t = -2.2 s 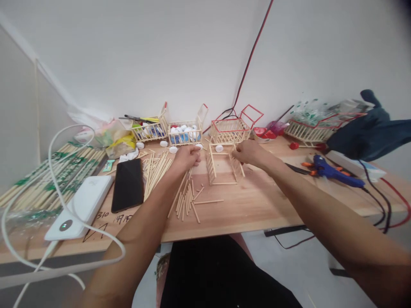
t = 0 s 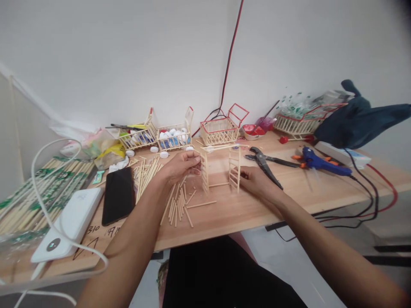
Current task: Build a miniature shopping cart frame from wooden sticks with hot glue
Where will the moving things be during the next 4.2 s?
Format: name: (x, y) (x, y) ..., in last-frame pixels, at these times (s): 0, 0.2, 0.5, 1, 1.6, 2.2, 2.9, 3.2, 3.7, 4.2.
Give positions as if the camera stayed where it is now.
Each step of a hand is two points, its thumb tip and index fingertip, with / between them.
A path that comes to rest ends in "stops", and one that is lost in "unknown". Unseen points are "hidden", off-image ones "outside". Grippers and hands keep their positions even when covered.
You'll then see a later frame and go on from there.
unfinished wooden stick cart frame: (220, 169) (222, 170) (223, 169) (221, 169) (210, 151) (214, 155) (219, 155) (219, 160) (221, 168) (215, 166)
left hand: (204, 160)/(201, 162) (206, 162)/(202, 162) (207, 162)/(202, 162) (206, 160)/(201, 161) (196, 150)/(193, 152) (198, 160)/(195, 161) (197, 160)/(196, 159) (195, 161)/(194, 158) (204, 164)/(205, 157) (202, 167)/(199, 171)

